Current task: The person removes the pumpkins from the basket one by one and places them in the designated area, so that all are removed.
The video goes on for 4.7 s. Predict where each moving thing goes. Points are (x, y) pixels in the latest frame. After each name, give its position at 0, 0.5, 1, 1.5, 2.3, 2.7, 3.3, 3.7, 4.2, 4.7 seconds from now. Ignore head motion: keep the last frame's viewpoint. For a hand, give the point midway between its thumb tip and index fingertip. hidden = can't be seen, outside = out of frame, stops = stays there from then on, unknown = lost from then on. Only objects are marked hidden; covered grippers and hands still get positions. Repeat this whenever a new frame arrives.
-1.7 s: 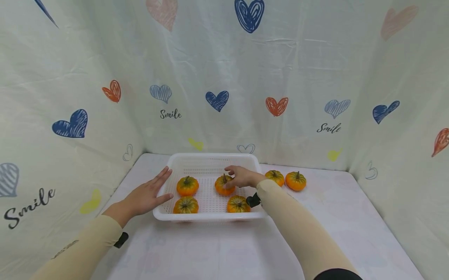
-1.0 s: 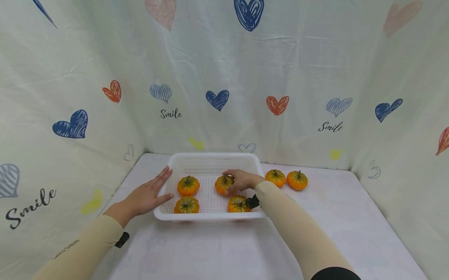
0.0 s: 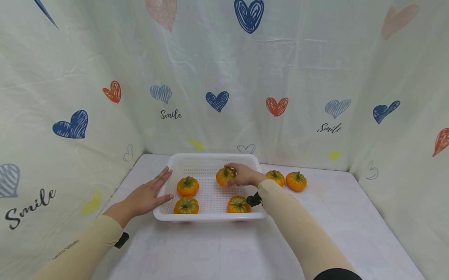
small orange pumpkin: (226, 177) (225, 172) (227, 169) (233, 165) (259, 160) (281, 163) (305, 172) (316, 176) (320, 177) (320, 180)
right hand: (222, 177) (222, 172) (223, 169) (230, 164) (257, 160) (279, 163) (306, 172) (316, 174) (320, 176) (322, 179)

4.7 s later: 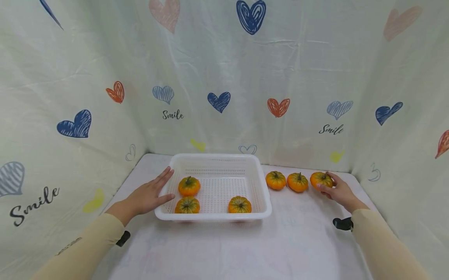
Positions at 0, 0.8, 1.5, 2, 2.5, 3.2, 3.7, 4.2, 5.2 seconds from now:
right hand: (323, 180) (321, 182) (320, 182) (320, 182) (320, 182) (320, 183) (326, 186) (334, 175) (255, 141)

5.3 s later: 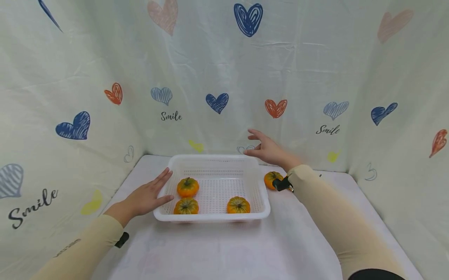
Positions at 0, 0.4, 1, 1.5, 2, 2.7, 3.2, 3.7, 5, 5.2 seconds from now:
small orange pumpkin: (187, 187) (187, 187) (187, 187) (187, 187) (187, 187) (187, 187) (187, 188) (189, 186) (204, 169) (206, 167)
right hand: (244, 141) (218, 147) (196, 159) (192, 169) (187, 178) (185, 185) (185, 187) (185, 187) (198, 169) (200, 167)

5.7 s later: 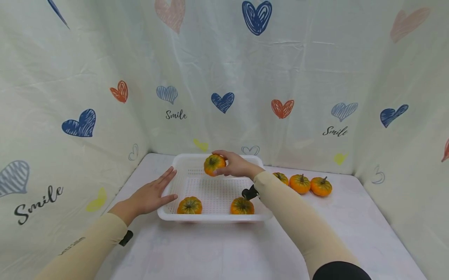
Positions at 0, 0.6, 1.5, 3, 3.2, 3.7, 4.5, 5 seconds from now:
small orange pumpkin: (215, 165) (224, 165) (254, 164) (290, 182) (290, 186) (287, 195) (284, 202) (284, 202)
right hand: (209, 164) (219, 164) (251, 163) (290, 183) (290, 185) (287, 193) (284, 201) (283, 201)

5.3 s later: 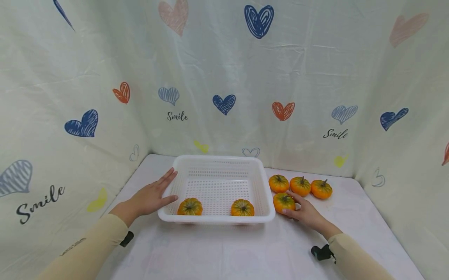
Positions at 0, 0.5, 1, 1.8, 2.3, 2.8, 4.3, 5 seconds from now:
right hand: (283, 202) (283, 203) (283, 202) (285, 203) (299, 193) (288, 166) (200, 174) (190, 193)

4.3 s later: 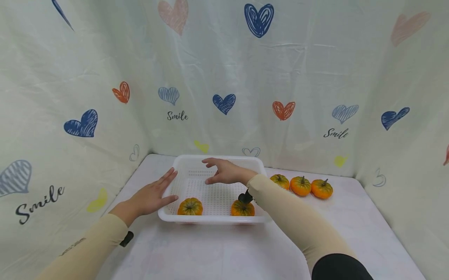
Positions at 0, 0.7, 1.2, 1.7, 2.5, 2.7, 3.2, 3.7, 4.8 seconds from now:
small orange pumpkin: (190, 208) (190, 208) (190, 208) (189, 207) (189, 205) (190, 202) (191, 202) (197, 189) (219, 172)
right hand: (200, 173) (190, 193) (191, 204) (190, 207) (188, 206) (188, 202) (188, 202) (193, 189) (215, 172)

